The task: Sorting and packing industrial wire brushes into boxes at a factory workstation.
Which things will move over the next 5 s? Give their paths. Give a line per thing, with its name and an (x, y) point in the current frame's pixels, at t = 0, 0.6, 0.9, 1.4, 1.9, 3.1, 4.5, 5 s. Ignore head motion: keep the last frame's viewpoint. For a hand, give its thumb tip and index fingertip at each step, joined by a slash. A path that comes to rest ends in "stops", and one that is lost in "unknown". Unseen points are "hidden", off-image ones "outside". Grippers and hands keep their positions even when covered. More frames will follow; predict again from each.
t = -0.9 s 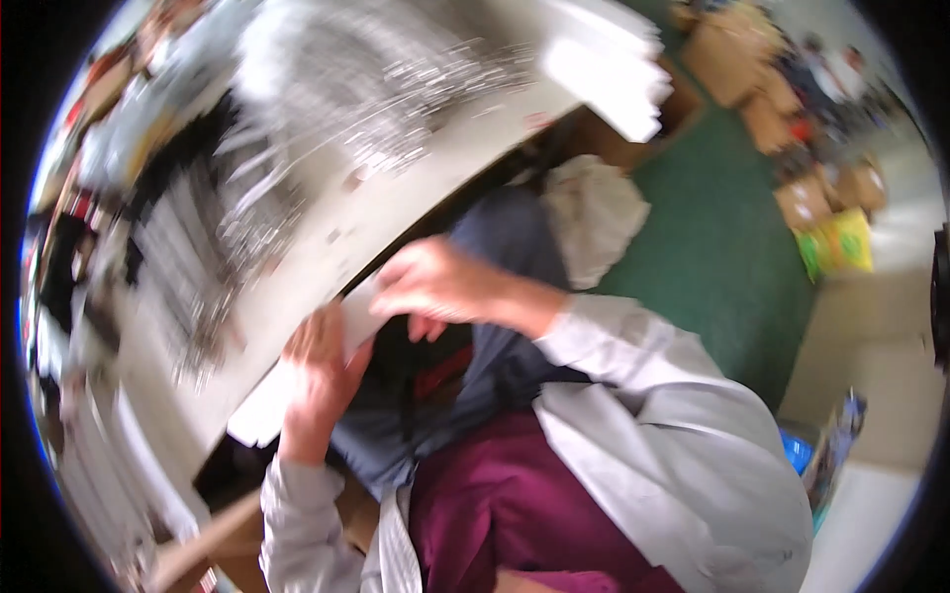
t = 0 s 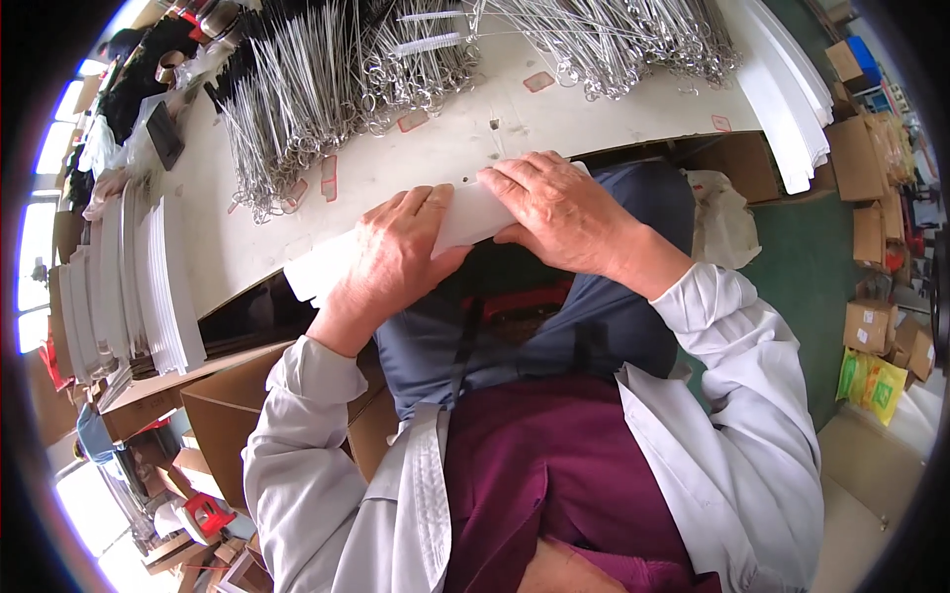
long flat white paper box: (453, 219) (411, 157) (409, 165) (411, 174) (417, 252) (477, 293) (472, 308) (458, 310)
left hand: (453, 251)/(445, 186) (422, 185)/(398, 140) (431, 191)/(399, 146) (382, 236)/(342, 187) (406, 294)/(384, 236) (497, 300)/(476, 261) (498, 305)/(466, 270) (483, 307)/(457, 274)
right hand: (503, 229)/(492, 173) (493, 156)/(473, 115) (497, 166)/(471, 116) (494, 188)/(492, 121) (509, 199)/(483, 178) (485, 289)/(488, 280) (483, 293)/(482, 276) (476, 293)/(467, 265)

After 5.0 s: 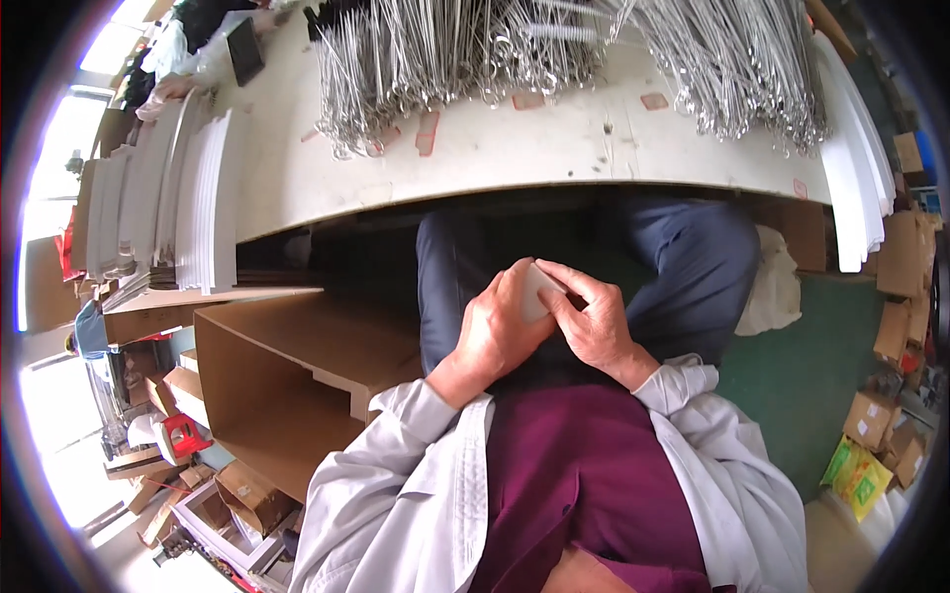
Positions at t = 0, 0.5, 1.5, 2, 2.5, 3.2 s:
long flat white paper box: (533, 298) (286, 264) (262, 183) stops
white-bristled wire brush: (619, 18) (619, 18) (619, 18) (619, 18) (615, 4) outside
left hand: (544, 302)/(529, 262) (296, 210)/(264, 210) (496, 84)/(479, 72) (484, 71)/(467, 84) (589, 34)/(590, 38) outside
right hand: (544, 286)/(542, 256) (582, 140)/(588, 128) (640, 54)/(656, 32) (623, 48)/(630, 39) (607, 6)/(598, 17) (732, 18)/outside

